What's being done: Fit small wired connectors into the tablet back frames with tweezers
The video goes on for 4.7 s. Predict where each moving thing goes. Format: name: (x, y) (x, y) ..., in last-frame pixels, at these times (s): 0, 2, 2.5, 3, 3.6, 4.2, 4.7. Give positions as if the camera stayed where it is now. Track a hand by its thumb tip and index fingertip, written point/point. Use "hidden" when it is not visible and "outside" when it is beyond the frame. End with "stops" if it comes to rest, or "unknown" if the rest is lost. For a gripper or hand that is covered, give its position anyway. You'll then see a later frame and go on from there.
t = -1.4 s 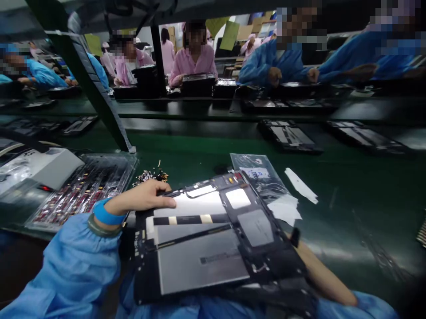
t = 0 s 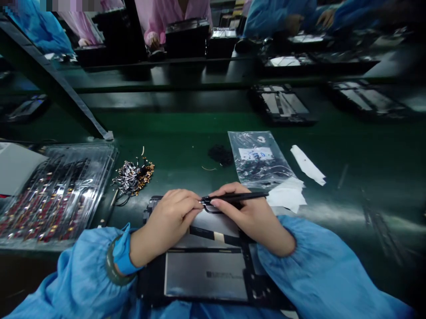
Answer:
black tweezers: (236, 196) hidden hidden outside (239, 168) (229, 181) (272, 182)
right hand: (212, 199)/(212, 197) outside outside outside (214, 170)/(220, 174) (206, 186)/(211, 190) (244, 176)/(247, 186)

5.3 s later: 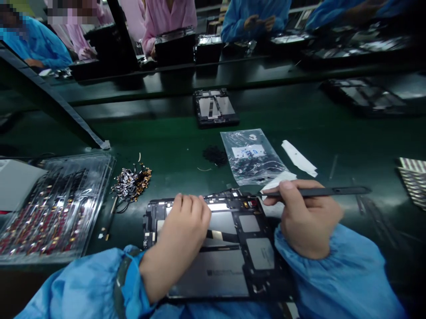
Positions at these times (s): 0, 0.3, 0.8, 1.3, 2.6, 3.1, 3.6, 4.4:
black tweezers: (313, 191) (313, 195) (321, 198) (290, 230) (279, 233) (286, 232) stops
black tablet frame with screen: (214, 246) (214, 246) (214, 245) hidden (160, 188) (159, 186) (158, 184) (160, 181)
black separator sheet: hidden hidden hidden (250, 240) (224, 224) (220, 223) (226, 223) (225, 224)
left hand: (197, 214)/(201, 200) (194, 206)/(196, 205) (195, 205)/(193, 202) unknown
right hand: (277, 180)/(276, 188) (282, 184)/(281, 190) (295, 186)/(292, 193) (271, 224)/(261, 222) (255, 237)/(246, 227) (255, 235)/(256, 234) (255, 242)/(260, 237) (253, 236)/(256, 236)

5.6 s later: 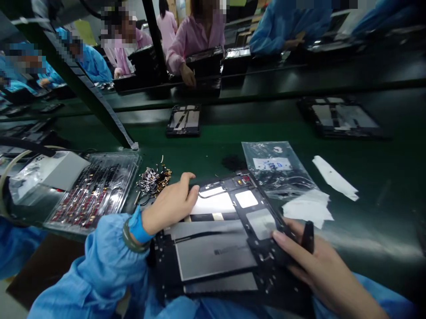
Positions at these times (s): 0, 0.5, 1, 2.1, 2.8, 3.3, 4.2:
black tweezers: (308, 237) (280, 116) (369, 172) (335, 204) (237, 205) (231, 207) (231, 209)
black tablet frame with screen: (223, 232) (236, 119) (235, 123) stops
black tablet frame with screen: (223, 284) (223, 284) (220, 247) (233, 255) (216, 250) stops
left hand: (195, 185)/(193, 176) (194, 214)/(195, 203) (204, 209)/(207, 205) (218, 209)/(223, 198) (229, 231)/(224, 229) (220, 226)/(221, 232) (208, 226)/(216, 229)
right hand: (278, 226)/(269, 222) (266, 114)/(263, 118) (356, 152)/(325, 171) (293, 194)/(292, 197) (226, 200)/(226, 211) (222, 201)/(221, 213) (223, 204)/(224, 214)

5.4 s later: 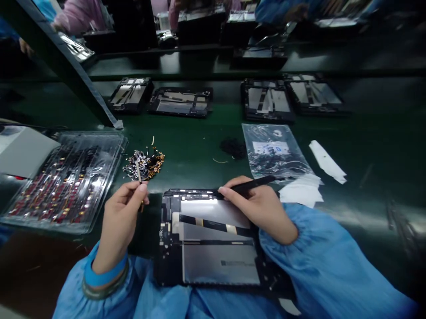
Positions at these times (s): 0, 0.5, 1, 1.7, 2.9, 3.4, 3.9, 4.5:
black tweezers: (248, 185) (220, 210) (236, 231) (235, 223) (263, 198) (231, 228) (232, 227) (234, 231)
small wired connector: (139, 175) (200, 181) (196, 182) (206, 183) (227, 179) (216, 199) (219, 200) (222, 202)
left hand: (147, 186)/(145, 184) (199, 198)/(202, 196) (198, 195)/(198, 197) (212, 200)/(213, 205) unknown
right hand: (220, 189)/(223, 194) (215, 197)/(204, 189) (228, 199)/(213, 191) (215, 201)/(209, 199) (238, 190)/(233, 183) (236, 207)/(221, 203) (237, 209)/(222, 202) (242, 211)/(228, 205)

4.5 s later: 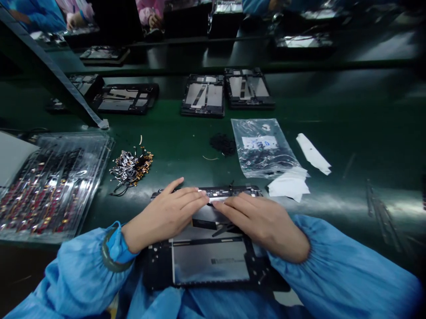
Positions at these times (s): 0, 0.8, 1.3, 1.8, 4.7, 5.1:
black tweezers: (223, 229) (228, 229) (296, 228) (292, 225) (349, 93) (364, 173)
black tablet frame with screen: (208, 237) (208, 237) (212, 236) (108, 137) (273, 76) (273, 76)
black tablet frame with screen: (204, 95) (204, 95) (204, 95) (204, 95) hidden (214, 232)
left hand: (191, 211)/(209, 203) (193, 212)/(209, 204) (202, 201)/(199, 192) (175, 180)/(170, 196) unknown
right hand: (230, 209)/(217, 203) (235, 211)/(221, 203) (280, 219)/(273, 211) (272, 219)/(265, 210) (396, 43)/(330, 86) (318, 163)/(315, 162)

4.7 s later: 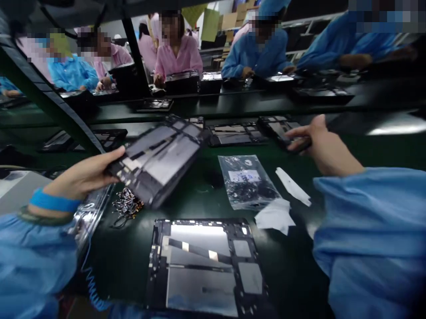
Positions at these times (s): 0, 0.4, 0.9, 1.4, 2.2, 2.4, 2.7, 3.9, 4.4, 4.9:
black tweezers: (298, 144) (324, 209) (294, 213) (294, 212) (222, 220) (219, 222) (218, 219) hidden hidden hidden
small wired connector: hidden hidden hidden hidden hidden hidden hidden (68, 222) (81, 239) (125, 239)
right hand: (311, 118)/(285, 138) (287, 198)/(287, 197) (270, 208)/(275, 205) (272, 206)/(277, 206) (211, 221)/(215, 224) (211, 220)/(214, 224) (208, 216)/(214, 221) unknown

